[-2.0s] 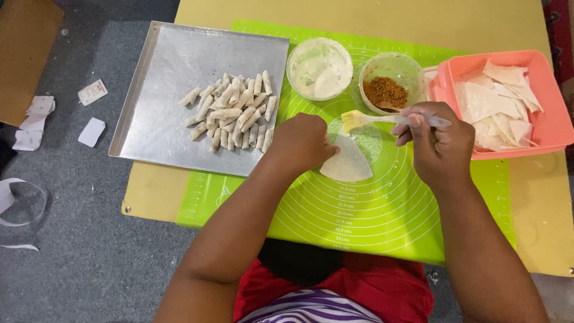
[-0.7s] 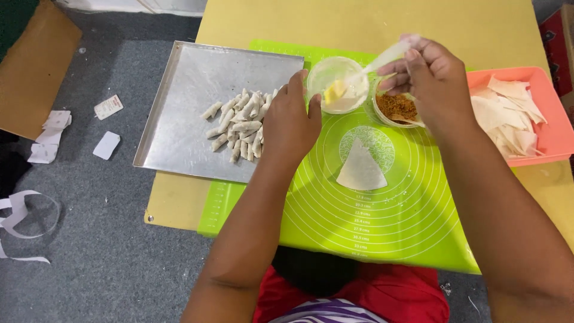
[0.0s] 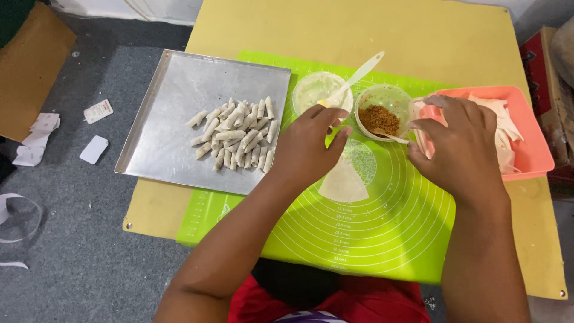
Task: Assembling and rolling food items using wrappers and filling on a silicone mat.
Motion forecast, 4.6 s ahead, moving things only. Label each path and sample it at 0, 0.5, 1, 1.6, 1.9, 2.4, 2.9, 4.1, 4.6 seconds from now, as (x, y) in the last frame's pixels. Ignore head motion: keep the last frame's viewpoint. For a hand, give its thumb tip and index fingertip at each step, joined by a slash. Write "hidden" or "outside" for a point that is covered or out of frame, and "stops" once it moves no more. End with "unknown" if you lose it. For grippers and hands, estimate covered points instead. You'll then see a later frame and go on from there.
small clear plastic spoon: (389, 136) (389, 136) (391, 125) (389, 132) (390, 130) (395, 123) (375, 143) (359, 187) (361, 182)
left hand: (346, 130)/(345, 115) (366, 141)/(368, 129) (354, 146)/(365, 134) (362, 147)/(364, 134) (363, 148)/(363, 136) (361, 143)/(360, 126) (333, 132)/(337, 117) (326, 177)/(332, 167) (328, 179)/(331, 167)
right hand: (414, 144)/(415, 126) (397, 148)/(401, 138) (399, 125)/(404, 127) (402, 131)/(405, 131) (409, 124)/(411, 129) (420, 116)/(422, 120) (404, 134)/(397, 139) (379, 194)/(377, 183) (382, 190)/(380, 181)

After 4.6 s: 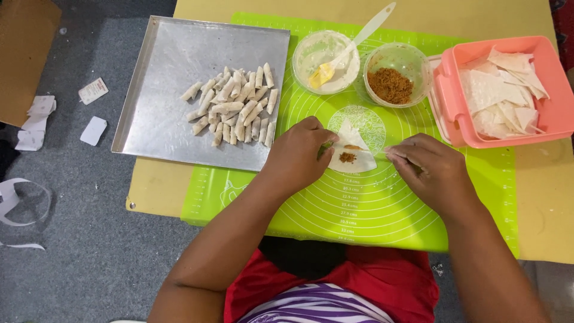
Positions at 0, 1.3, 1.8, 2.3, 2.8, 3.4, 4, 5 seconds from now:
small clear plastic spoon: (368, 151) (369, 149) (364, 149) (361, 146) (361, 152) (413, 102) (405, 97) (409, 97)
left hand: (332, 149)/(335, 137) (329, 151)/(333, 136) (331, 155)/(330, 141) (329, 162)/(326, 138) (330, 162)/(326, 136) (337, 180)/(330, 149) (337, 178)/(338, 138) (336, 175)/(338, 152)
right hand: (391, 158)/(389, 149) (393, 153)/(388, 148) (388, 152)/(382, 146) (383, 145)/(378, 141) (385, 147)/(380, 143) (435, 119)/(432, 114) (430, 106)/(435, 94) (374, 160)/(355, 154)

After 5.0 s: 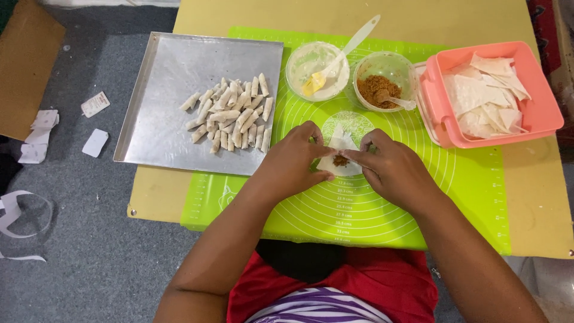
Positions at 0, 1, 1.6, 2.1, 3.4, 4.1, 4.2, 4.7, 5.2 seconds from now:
left hand: (329, 176)/(330, 154) (329, 173)/(331, 158) (331, 174)/(333, 158) (330, 166)/(330, 161) (331, 162)/(326, 161) (332, 157)/(324, 156) (333, 157)/(325, 155) (338, 161)/(339, 157) (341, 160)/(337, 157)
right hand: (366, 161)/(347, 156) (369, 162)/(351, 156) (368, 161)/(354, 154) (357, 177)/(355, 165) (361, 161)/(361, 157) (359, 161)/(357, 152) (360, 161)/(354, 159) (361, 163)/(354, 158) (368, 160)/(370, 153)

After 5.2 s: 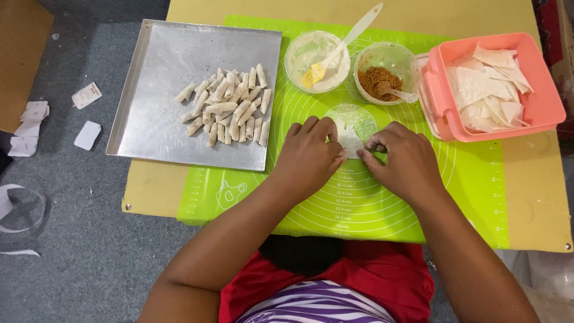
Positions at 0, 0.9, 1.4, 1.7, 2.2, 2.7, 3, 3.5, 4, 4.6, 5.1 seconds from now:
left hand: (341, 153)/(337, 151) (342, 154)/(337, 151) (342, 154)/(337, 152) (341, 153)/(337, 151) (339, 156)/(337, 152) (326, 154)/(323, 147) (326, 154)/(320, 148) (326, 152)/(319, 152) (330, 150)/(324, 152) (334, 156)/(328, 140) (341, 159)/(336, 139)
right hand: (368, 154)/(370, 146) (364, 156)/(361, 143) (356, 157)/(360, 144) (355, 158)/(361, 149) (356, 156)/(354, 151) (351, 159)/(347, 154) (350, 159)/(346, 153) (350, 160)/(347, 155) (351, 160)/(346, 156) (349, 158)/(344, 156) (351, 160)/(349, 156)

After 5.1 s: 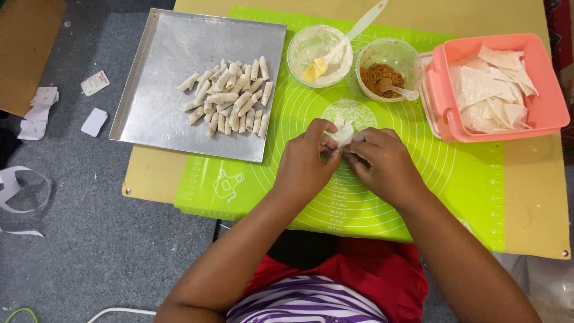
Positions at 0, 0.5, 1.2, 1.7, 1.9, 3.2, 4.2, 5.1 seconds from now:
left hand: (337, 153)/(334, 133) (339, 156)/(338, 146) (329, 151)/(333, 152) (341, 146)/(336, 142) (336, 148)/(333, 144) (334, 144)/(337, 142) (336, 144)/(336, 139) (336, 139)/(336, 135)
right hand: (348, 155)/(346, 150) (353, 150)/(347, 144) (348, 152)/(351, 149) (353, 151)/(354, 146) (353, 148)/(354, 145) (357, 151)/(354, 146) (360, 145)/(361, 137) (356, 139)/(358, 136)

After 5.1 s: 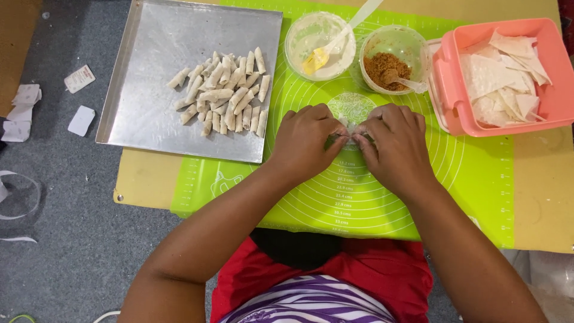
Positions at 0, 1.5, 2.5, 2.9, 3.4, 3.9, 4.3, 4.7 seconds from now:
triangular pastry wrapper: (350, 134) (347, 135) (345, 129) (341, 130) (342, 127) (342, 126) stops
left hand: (341, 137)/(340, 133) (340, 139)/(335, 136) (335, 132)/(330, 127) (331, 132)/(329, 128) (334, 130)/(331, 123) (332, 129)/(330, 123) (332, 127)/(329, 120) (332, 119)/(330, 117)
right hand: (361, 136)/(363, 133) (359, 138)/(357, 134) (358, 132)/(354, 129) (356, 130)/(348, 126) (354, 126)/(350, 125) (352, 128)/(353, 122) (352, 123)/(354, 119) (352, 122)/(355, 118)

